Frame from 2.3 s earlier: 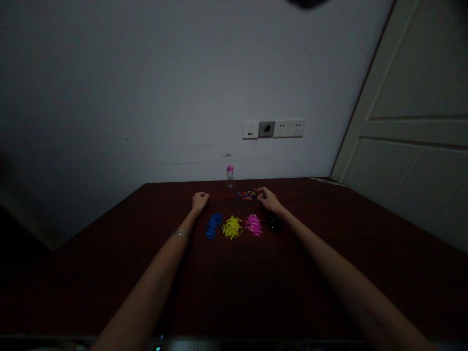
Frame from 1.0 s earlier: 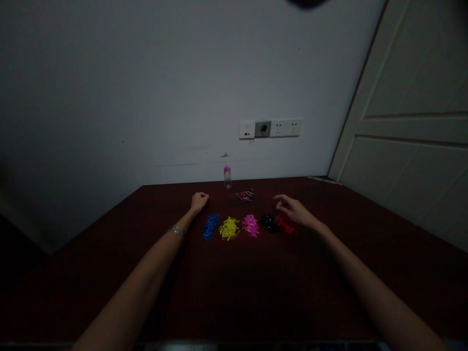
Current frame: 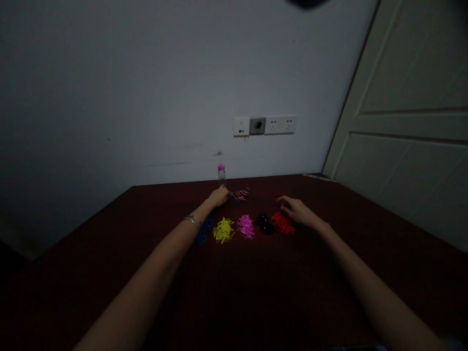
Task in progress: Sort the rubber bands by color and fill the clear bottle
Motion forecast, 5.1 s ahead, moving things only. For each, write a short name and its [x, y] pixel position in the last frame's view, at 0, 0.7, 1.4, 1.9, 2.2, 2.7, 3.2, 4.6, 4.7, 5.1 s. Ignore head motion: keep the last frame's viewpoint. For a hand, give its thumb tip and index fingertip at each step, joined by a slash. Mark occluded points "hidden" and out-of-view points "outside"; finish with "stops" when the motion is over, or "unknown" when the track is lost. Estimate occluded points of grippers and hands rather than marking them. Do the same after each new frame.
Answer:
blue rubber band: [230, 194] [216, 199] [207, 219] hidden hidden hidden hidden hidden hidden hidden
left hand: [228, 196]/[230, 199] [215, 198]/[216, 200] [202, 223]/[206, 222] [198, 207]/[201, 207] [199, 199]/[199, 204] [197, 198]/[196, 206] stops
right hand: [282, 208]/[276, 202] [285, 207]/[279, 203] [285, 208]/[279, 204] [284, 208]/[279, 205] [284, 209]/[279, 205] [277, 205]/[273, 203] [254, 200]/[250, 198] [254, 200]/[250, 197] [253, 199]/[251, 196] [254, 204]/[256, 199]

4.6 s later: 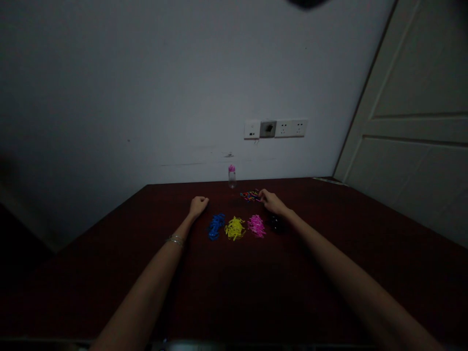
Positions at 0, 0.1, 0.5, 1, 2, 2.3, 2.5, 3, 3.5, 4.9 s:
pink rubber band: [260, 198] [259, 199] [262, 202] [258, 214] hidden hidden hidden hidden hidden hidden
left hand: [207, 199]/[206, 206] [208, 199]/[206, 206] [207, 199]/[206, 206] [207, 199]/[206, 206] [214, 199]/[213, 202] [235, 201]/[234, 200] [243, 203]/[242, 201] [246, 201]/[246, 201] [238, 198]/[240, 198] [212, 197]/[210, 204]
right hand: [264, 201]/[259, 198] [263, 200]/[260, 197] [264, 205]/[266, 200] [259, 216]/[257, 212] [301, 204]/[298, 201] [300, 205]/[296, 203] stops

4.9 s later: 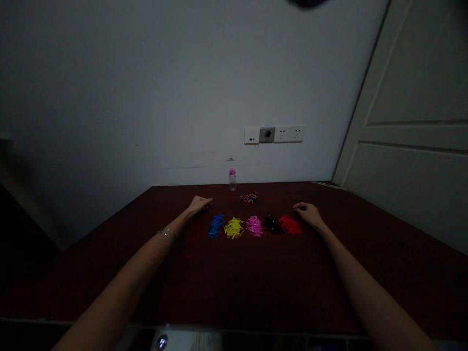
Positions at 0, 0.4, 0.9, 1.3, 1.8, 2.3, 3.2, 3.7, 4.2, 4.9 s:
red rubber band: hidden hidden hidden hidden hidden [251, 200] [287, 212] hidden hidden hidden
left hand: [213, 199]/[211, 206] [203, 196]/[207, 202] [203, 197]/[208, 203] [204, 197]/[208, 204] [204, 198]/[209, 204] [205, 198]/[209, 204] [206, 198]/[209, 204] [218, 199]/[217, 202] [242, 202]/[243, 201] [244, 200]/[244, 201]
right hand: [297, 209]/[293, 209] [297, 210]/[293, 209] [263, 204]/[258, 203] [250, 205]/[246, 203] [249, 202]/[246, 201] [254, 201]/[249, 197] [292, 216]/[285, 211] [298, 212]/[295, 209] stops

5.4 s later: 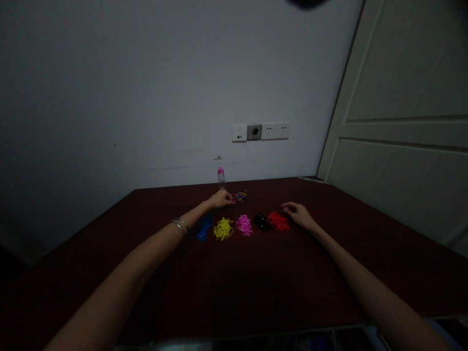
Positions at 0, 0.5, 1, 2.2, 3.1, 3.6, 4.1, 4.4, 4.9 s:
pink rubber band: [233, 203] [240, 218] hidden hidden hidden hidden hidden hidden hidden
left hand: [232, 203]/[232, 204] [238, 219]/[240, 219] [207, 198]/[205, 201] [203, 200]/[201, 206] stops
right hand: [285, 210]/[282, 207] [285, 210]/[282, 208] [285, 210]/[282, 208] [242, 202]/[245, 201] [243, 201]/[245, 201] [248, 201]/[248, 201] [252, 200]/[250, 202] [252, 199]/[251, 201] [256, 200]/[256, 201]

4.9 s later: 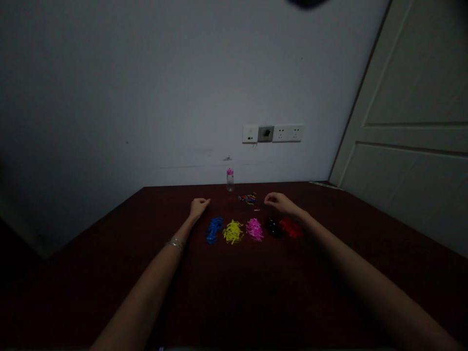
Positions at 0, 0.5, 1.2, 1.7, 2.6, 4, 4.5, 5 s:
black rubber band: [265, 205] [276, 224] hidden hidden hidden hidden hidden hidden
left hand: [210, 200]/[209, 205] [210, 200]/[209, 205] [211, 196]/[211, 202] [252, 210]/[252, 210] [249, 209]/[250, 211] [201, 196]/[203, 204] stops
right hand: [266, 203]/[265, 204] [278, 223]/[277, 226] [293, 216]/[291, 217] [297, 218]/[294, 219] [296, 219]/[293, 221] [280, 209]/[277, 208] [260, 207]/[257, 207] [260, 205]/[257, 205]

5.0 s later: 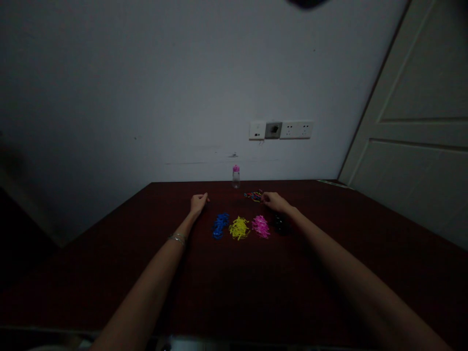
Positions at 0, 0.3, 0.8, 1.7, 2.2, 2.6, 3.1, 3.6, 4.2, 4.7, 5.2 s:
red rubber band: [263, 199] [277, 199] [300, 213] hidden hidden hidden hidden hidden hidden hidden hidden
yellow rubber band: hidden hidden hidden hidden hidden [258, 196] [247, 204] [239, 218] hidden hidden hidden
left hand: [207, 193]/[209, 201] [207, 194]/[209, 201] [208, 194]/[209, 201] [251, 201]/[252, 199] [256, 199]/[257, 200] [257, 196]/[256, 196] [246, 205]/[244, 204] [237, 219]/[239, 217] [210, 191]/[210, 189] [205, 192]/[205, 191] [206, 194]/[208, 194]
right hand: [265, 203]/[263, 202] [280, 201]/[277, 199] [304, 215]/[301, 215] [320, 221]/[313, 215] [321, 221]/[313, 215] [320, 220]/[313, 215] [320, 221]/[313, 215] [320, 220]/[313, 216] [320, 220]/[312, 215] [299, 208]/[292, 204] [264, 199]/[261, 195]

